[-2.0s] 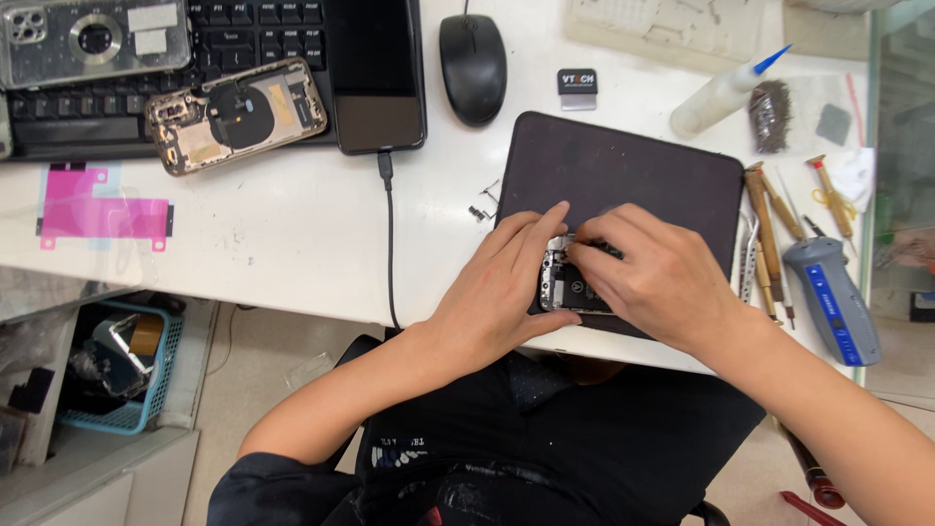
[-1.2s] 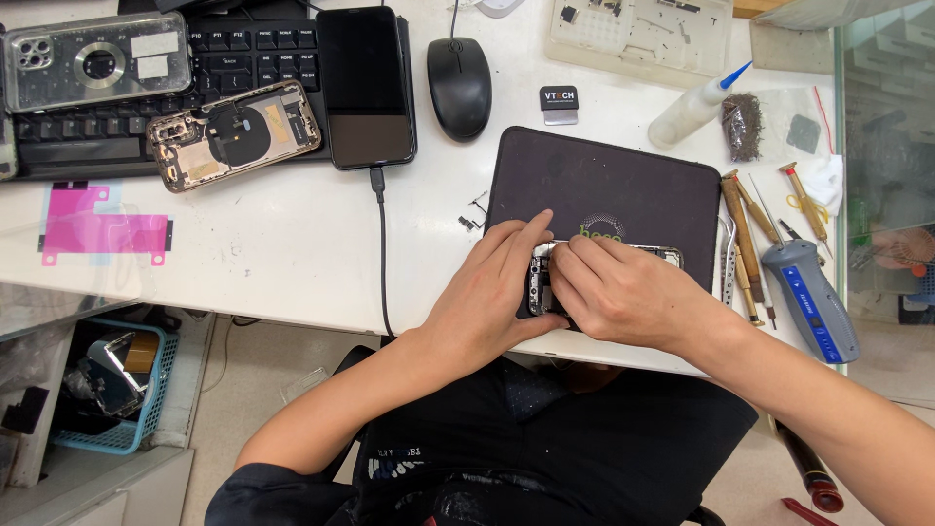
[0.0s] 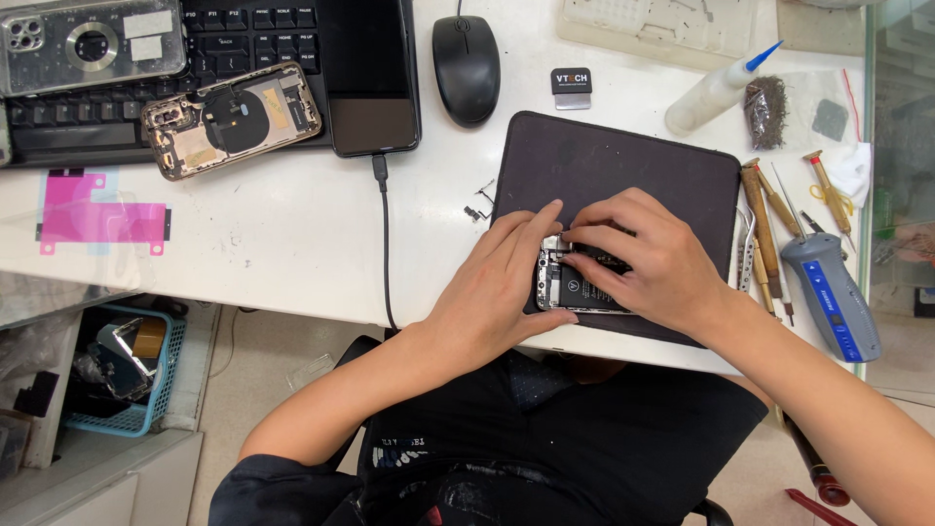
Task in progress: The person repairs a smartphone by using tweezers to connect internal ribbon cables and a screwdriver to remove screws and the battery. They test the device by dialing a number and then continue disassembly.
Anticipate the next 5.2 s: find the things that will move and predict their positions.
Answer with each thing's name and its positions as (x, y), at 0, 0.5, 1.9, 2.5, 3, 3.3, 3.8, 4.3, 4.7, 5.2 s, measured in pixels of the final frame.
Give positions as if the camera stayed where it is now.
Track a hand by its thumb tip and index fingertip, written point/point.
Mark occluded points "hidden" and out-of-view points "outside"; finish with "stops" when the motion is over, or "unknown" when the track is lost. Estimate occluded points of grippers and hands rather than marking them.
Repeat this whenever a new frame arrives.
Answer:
brass precision screwdriver: (761, 275) (761, 275) (781, 319) (716, 189) (687, 210) (651, 240) (641, 242) (657, 233) (675, 239) (734, 183)
left hand: (569, 323)/(551, 206) (568, 324)/(551, 207) (540, 326)/(525, 209) (549, 328)/(536, 212) (547, 334)/(536, 213) (548, 335)/(536, 214) (554, 328)/(541, 211) stops
right hand: (571, 262)/(571, 236) (577, 261)/(573, 241) (770, 317)/(787, 320) (708, 193)/(740, 161) (640, 236)/(705, 159) (614, 250)/(653, 224) (625, 251)/(621, 217) (633, 248)/(631, 180) (652, 261)/(660, 186) (716, 218)/(706, 179)

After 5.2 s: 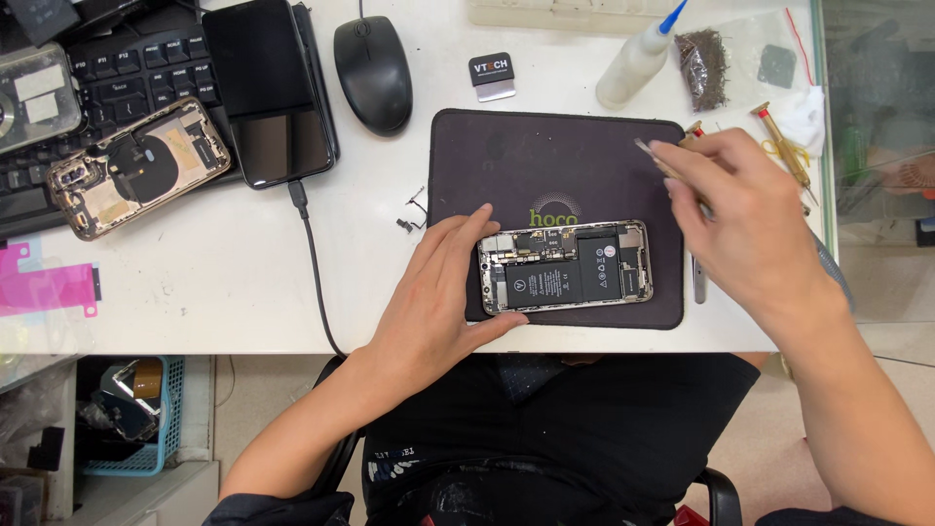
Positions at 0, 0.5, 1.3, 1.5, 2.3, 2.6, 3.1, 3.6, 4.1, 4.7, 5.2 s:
brass precision screwdriver: (684, 148) (687, 138) (692, 133) (693, 141) (605, 205) (605, 201) (527, 234) (542, 231) (580, 220) (657, 173) (678, 166)
right hand: (675, 185)/(657, 147) (677, 185)/(661, 135) (677, 192)/(651, 146) (690, 181)/(662, 138) (587, 215)/(608, 149) (591, 212)/(612, 146) (535, 240)/(549, 222) (540, 233)/(517, 169) (583, 235)/(556, 177) (675, 200)/(648, 153) (660, 203)/(630, 145)

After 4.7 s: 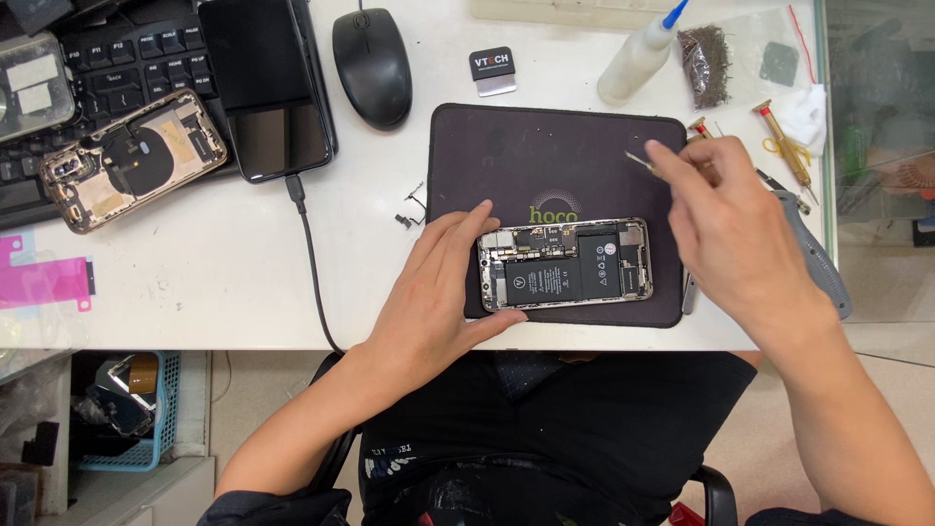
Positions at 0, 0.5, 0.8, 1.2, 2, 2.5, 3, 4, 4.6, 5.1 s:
brass precision screwdriver: (657, 171) (679, 164) (657, 162) (680, 163) (676, 175) (612, 199) (580, 205) (515, 233) (543, 216) (615, 202)
right hand: (675, 198)/(648, 151) (660, 201)/(631, 142) (668, 191)/(644, 134) (658, 195)/(629, 145) (678, 194)/(663, 143) (586, 207)/(625, 141) (566, 209)/(584, 150) (529, 238)/(515, 214) (535, 236)/(507, 150) (602, 212)/(604, 161)

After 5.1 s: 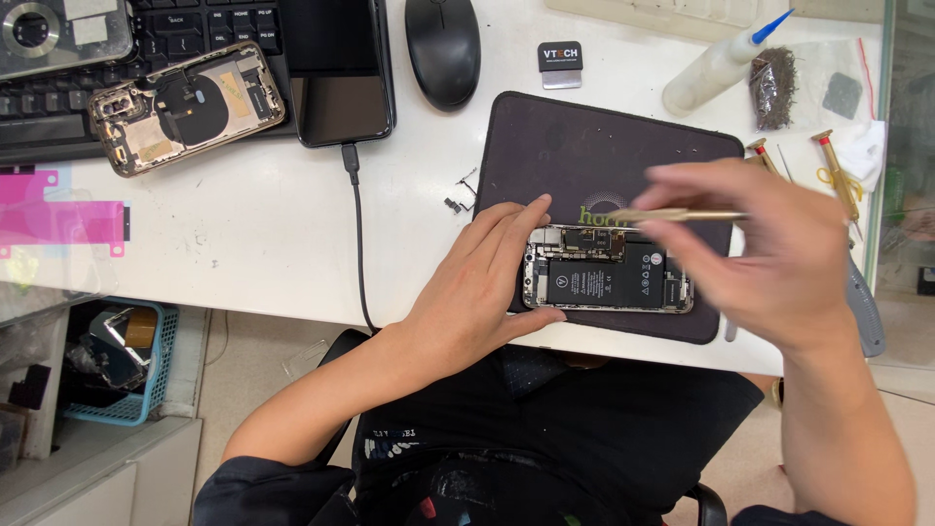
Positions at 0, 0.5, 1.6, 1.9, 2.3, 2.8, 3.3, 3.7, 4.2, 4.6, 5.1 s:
brass precision screwdriver: (665, 215) (710, 178) (644, 274) (629, 274) (631, 268) (630, 266) (626, 268) (618, 274) (640, 277) (627, 278) (609, 265)
opened smartphone with exposed circuitry: (606, 269) (605, 272) (600, 271) (597, 273) (598, 272) (597, 270) (598, 271) (599, 272) (600, 271) (594, 273) (586, 271)
right hand: (648, 223)/(661, 171) (683, 200)/(658, 150) (620, 269)/(623, 246) (608, 273)/(605, 248) (606, 268)/(612, 246) (606, 266)/(613, 244) (604, 267)/(606, 245) (604, 264)/(602, 247) (612, 264)/(613, 240) (595, 275)/(595, 254) (593, 271)/(592, 250)

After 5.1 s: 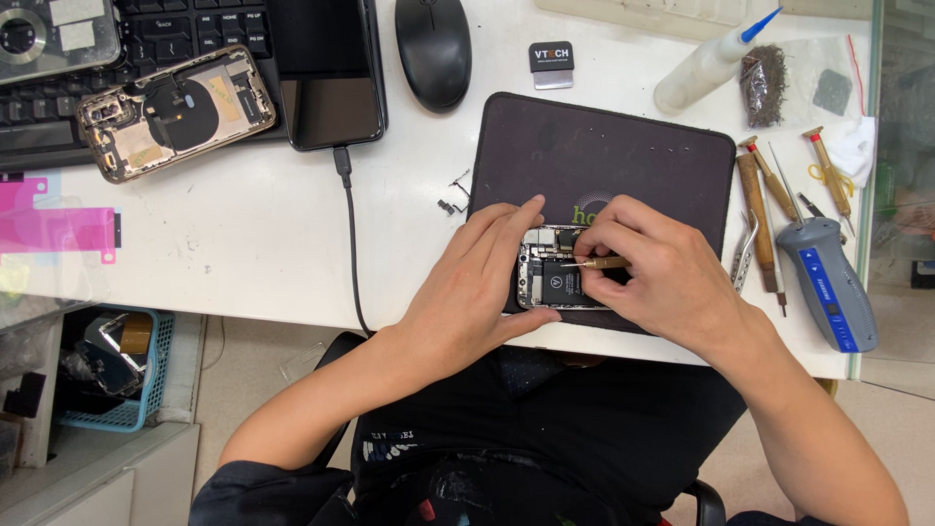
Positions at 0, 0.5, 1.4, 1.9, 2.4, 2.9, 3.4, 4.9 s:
brass precision screwdriver: (603, 263) (601, 259) (600, 253) (598, 255) (586, 271) (600, 243) (597, 252) (593, 254)
right hand: (588, 270)/(587, 248) (585, 269)/(585, 253) (578, 264)/(577, 248) (579, 266)/(583, 250) (573, 267)/(570, 249) (573, 248)/(566, 228) (573, 251)/(567, 233) (567, 257)/(575, 245)

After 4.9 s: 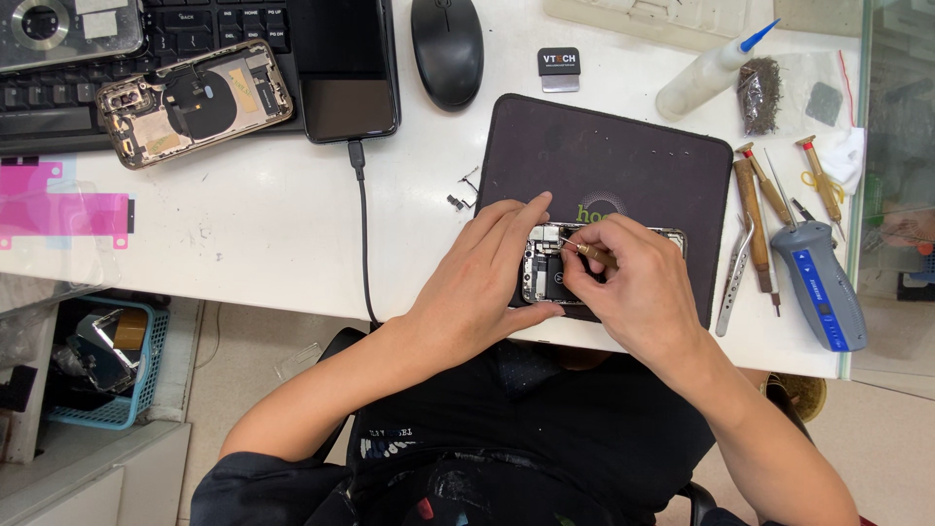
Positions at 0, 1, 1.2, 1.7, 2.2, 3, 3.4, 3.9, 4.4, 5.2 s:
brass precision screwdriver: (593, 254) (580, 258) (575, 261) (574, 260) (577, 252) (597, 295) (608, 319) (826, 318) (603, 3) (598, 307)
black L-shaped phone battery: (560, 281) (560, 281) (560, 281) (560, 281) (560, 281) (563, 267) (602, 276) (761, 267) (537, 60) (526, 77)
right hand: (568, 257)/(576, 245) (562, 259)/(562, 246) (560, 262)/(562, 248) (559, 267)/(561, 250) (552, 261)/(561, 246) (571, 309)/(556, 281) (601, 313)/(587, 277) (793, 247)/(851, 211) outside/(589, 7) (550, 290)/(559, 263)

